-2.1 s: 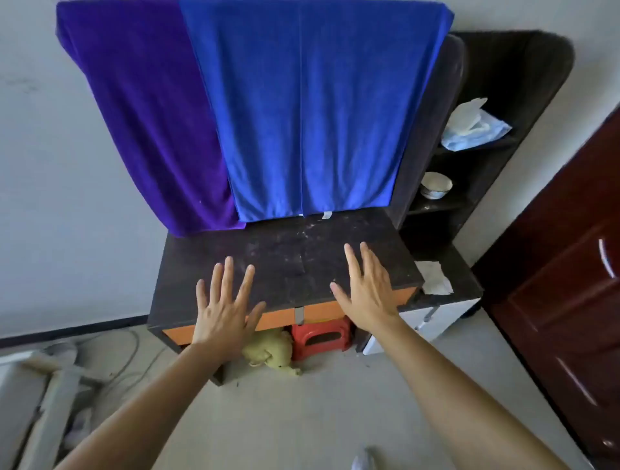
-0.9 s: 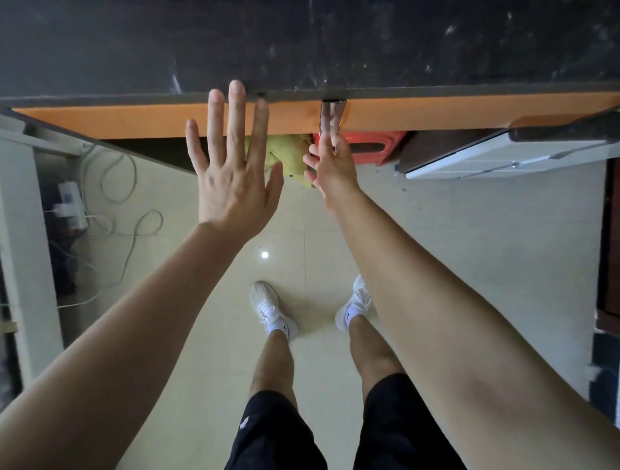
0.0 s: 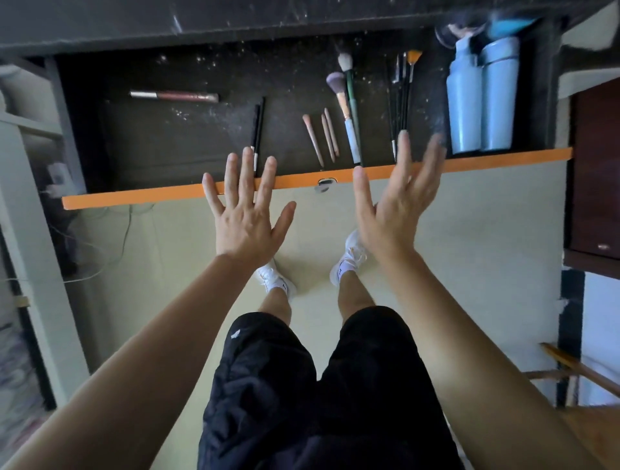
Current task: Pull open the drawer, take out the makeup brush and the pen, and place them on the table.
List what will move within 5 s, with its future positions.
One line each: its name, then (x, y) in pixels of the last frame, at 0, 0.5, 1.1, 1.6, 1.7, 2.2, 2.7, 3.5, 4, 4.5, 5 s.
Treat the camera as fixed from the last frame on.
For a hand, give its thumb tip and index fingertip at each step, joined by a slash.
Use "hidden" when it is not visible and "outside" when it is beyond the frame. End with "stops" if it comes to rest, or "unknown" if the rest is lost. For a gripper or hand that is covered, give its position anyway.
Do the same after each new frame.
pair of short black and silver brushes: (258, 134) (258, 134) (258, 134) (265, 170) (267, 172) (229, 148) outside outside outside stops
bunch of three small pink brushes: (323, 138) (323, 138) (323, 138) (317, 175) (315, 176) (288, 153) outside outside outside stops
red lip gloss pen with white cap: (174, 96) (174, 96) (174, 96) (174, 96) (174, 96) (174, 96) (174, 96) (174, 96) (174, 96) (205, 139) (227, 171)
pair of large makeup brushes, white and green: (348, 111) (348, 111) (348, 111) (350, 143) (349, 144) (334, 127) (334, 127) (334, 127) (334, 127) (334, 127) (352, 130)
left hand: (289, 202)/(267, 160) (293, 240)/(270, 199) (274, 202)/(245, 186) (264, 185)/(252, 179) (260, 186)/(252, 180) (223, 163)/(222, 160) outside outside (135, 96)/(72, 20) (215, 209)/(199, 181) (223, 177)/(220, 170)
right hand: (362, 168)/(405, 138) (349, 213)/(366, 185) (343, 196)/(355, 177) (316, 182)/(332, 172) (315, 185)/(327, 178) (286, 162)/(294, 169) outside outside (195, 16)/outside (304, 179)/(325, 157) (343, 162)/(366, 143)

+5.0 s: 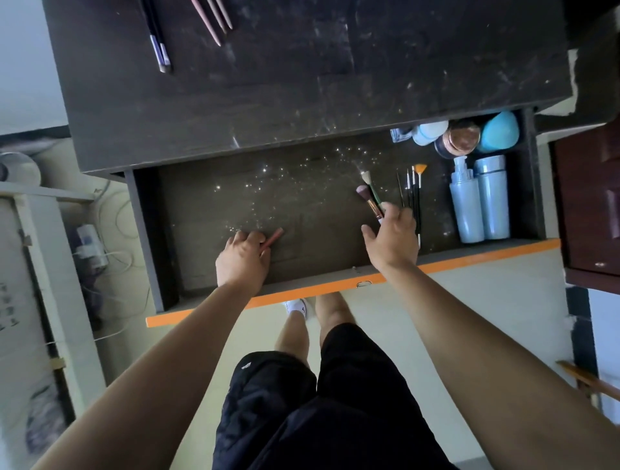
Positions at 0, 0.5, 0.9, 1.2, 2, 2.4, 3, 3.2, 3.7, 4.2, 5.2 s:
red lip gloss pen with white cap: (268, 242) (263, 230) (221, 148) (194, 75) (199, 83) stops
pair of large makeup brushes, white and green: (375, 205) (355, 209) (323, 133) (278, 49) (260, 51) stops
black brush with orange fan tip: (419, 204) (419, 204) (419, 204) (419, 204) (419, 204) (419, 204) (419, 204) (419, 204) (400, 212) (470, 186) (513, 133)
bunch of thin black brushes: (407, 194) (407, 194) (407, 194) (407, 194) (407, 194) (407, 194) (407, 194) (407, 194) (405, 202) (403, 210) (436, 171)
left hand: (266, 249)/(262, 241) (263, 241)/(259, 238) (224, 141)/(218, 143) (189, 62)/(191, 66) (216, 76)/(161, 7) (338, 166)/(313, 112) (376, 217)/(354, 187) (371, 240)/(355, 210) (357, 231)/(351, 212) (413, 207)/(391, 205) (442, 172)/(446, 164)
right hand: (366, 227)/(384, 209) (352, 223)/(361, 225) (311, 140)/(321, 144) (264, 46)/(280, 61) (314, 55)/outside (436, 195)/(492, 144) (432, 212)/(439, 195) (412, 212)/(425, 204) (402, 217)/(403, 216) (468, 192)/(468, 194) (512, 142)/(505, 147)

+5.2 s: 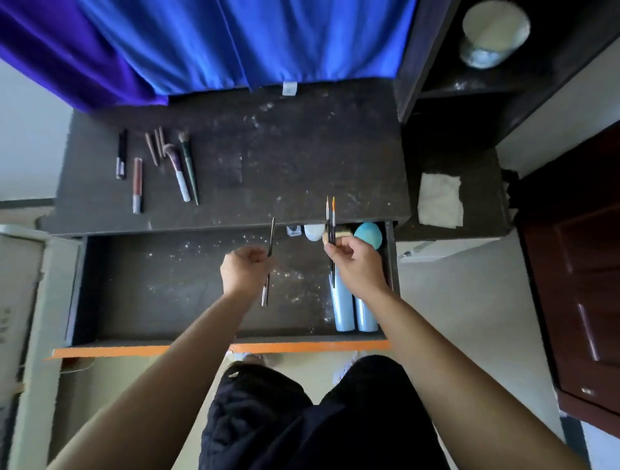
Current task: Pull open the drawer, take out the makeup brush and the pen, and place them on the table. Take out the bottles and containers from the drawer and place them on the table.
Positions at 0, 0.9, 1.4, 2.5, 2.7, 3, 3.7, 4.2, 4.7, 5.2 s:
black brush with orange fan tip: (333, 239) (247, 173) stops
bunch of thin black brushes: (268, 262) (212, 168) (209, 176) stops
light blue pump bottle: (342, 296) (342, 296) (342, 296) (342, 296) (341, 299) (337, 301) (261, 217) (230, 92) (240, 88) (239, 90)
light blue capped bottle: (366, 310) (366, 310) (366, 310) (366, 310) (362, 292) (360, 295) (340, 231) (308, 96) (280, 81) (279, 84)
left hand: (273, 263)/(270, 257) (206, 172)/(206, 162) (200, 189)/(182, 161) (326, 308)/(306, 284) (344, 291)/(331, 286) (342, 293)/(330, 293) (269, 225)/(258, 209) (240, 99)/(226, 83) (248, 93)/(232, 78) (226, 128)/(204, 89)
right hand: (327, 246)/(331, 249) (238, 175)/(255, 169) (267, 179)/(285, 157) (359, 307)/(381, 289) (359, 297)/(377, 279) (352, 299)/(369, 289) (322, 242)/(346, 223) (289, 113)/(314, 94) (268, 99)/(287, 76) (298, 116)/(321, 78)

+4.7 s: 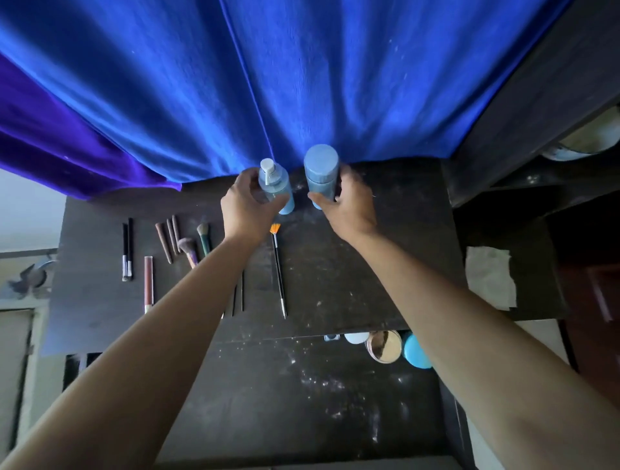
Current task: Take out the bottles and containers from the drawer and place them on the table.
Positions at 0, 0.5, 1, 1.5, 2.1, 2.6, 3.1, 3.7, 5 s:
round jar with gold lid: (384, 346) (384, 346) (384, 346) (386, 345) (352, 394) (310, 397) (249, 299) (382, 203) (375, 198)
teal egg-shaped container: (418, 352) (418, 352) (418, 352) (417, 347) (409, 395) (416, 394) (438, 298) (442, 188) (429, 187)
left hand: (287, 194)/(266, 175) (275, 266)/(248, 222) (348, 394)/(343, 352) (375, 381)/(382, 348) (365, 423)/(350, 389) (332, 419)/(302, 387) (278, 338)/(229, 283) (401, 217)/(383, 189) (311, 379)/(312, 351)
right hand: (309, 197)/(329, 167) (364, 248)/(393, 202) (409, 398)/(432, 361) (407, 370)/(422, 339) (398, 417)/(410, 387) (396, 418)/(422, 383) (400, 334)/(456, 282) (428, 211)/(455, 169) (356, 367)/(378, 338)

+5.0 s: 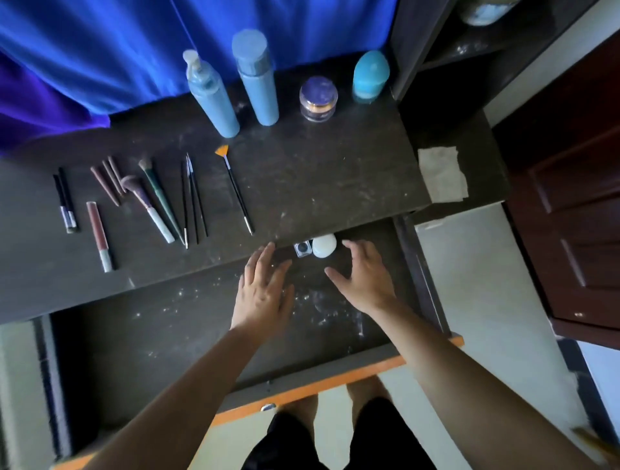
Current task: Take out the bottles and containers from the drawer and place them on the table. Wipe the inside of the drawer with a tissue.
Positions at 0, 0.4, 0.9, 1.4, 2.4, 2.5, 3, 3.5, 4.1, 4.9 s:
small white-lidded jar: (324, 245) (328, 259) (347, 286) (372, 288) (143, 149) (139, 138) (134, 140) stops
small square glass bottle: (303, 248) (303, 248) (303, 248) (332, 280) (40, 170) (30, 166) (30, 184) stops
left hand: (288, 288)/(285, 264) (298, 289)/(278, 258) (307, 292)/(305, 288) (332, 290)/(330, 271) (42, 180)/(28, 163) (35, 173)/(19, 163) (30, 189)/outside (133, 201)/(95, 144) (617, 394)/(609, 293) (615, 117)/(579, 60)
right hand: (329, 268)/(346, 241) (321, 272)/(333, 247) (340, 298)/(349, 272) (363, 300)/(374, 274) (131, 159)/(148, 123) (125, 149)/(142, 115) (114, 160)/(130, 112) (261, 189)/(292, 131) outside outside

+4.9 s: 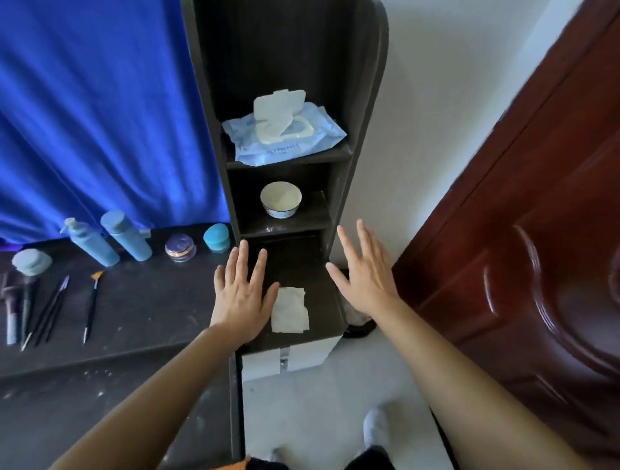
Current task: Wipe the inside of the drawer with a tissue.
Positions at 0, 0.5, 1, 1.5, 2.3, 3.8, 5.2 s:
white tissue: (290, 310) (290, 310) (297, 312) (290, 290) (158, 393) (191, 390) (157, 365)
left hand: (276, 281)/(261, 249) (291, 321)/(268, 311) (292, 366)/(275, 344) (282, 349)/(261, 326) outside/(23, 467) (105, 466)/(110, 423) outside/(110, 427)
right hand: (331, 262)/(345, 225) (297, 287)/(287, 261) (296, 320)/(296, 304) (298, 286)/(298, 288) (162, 382)/(166, 381) (171, 419)/(188, 390) (128, 397)/(148, 364)

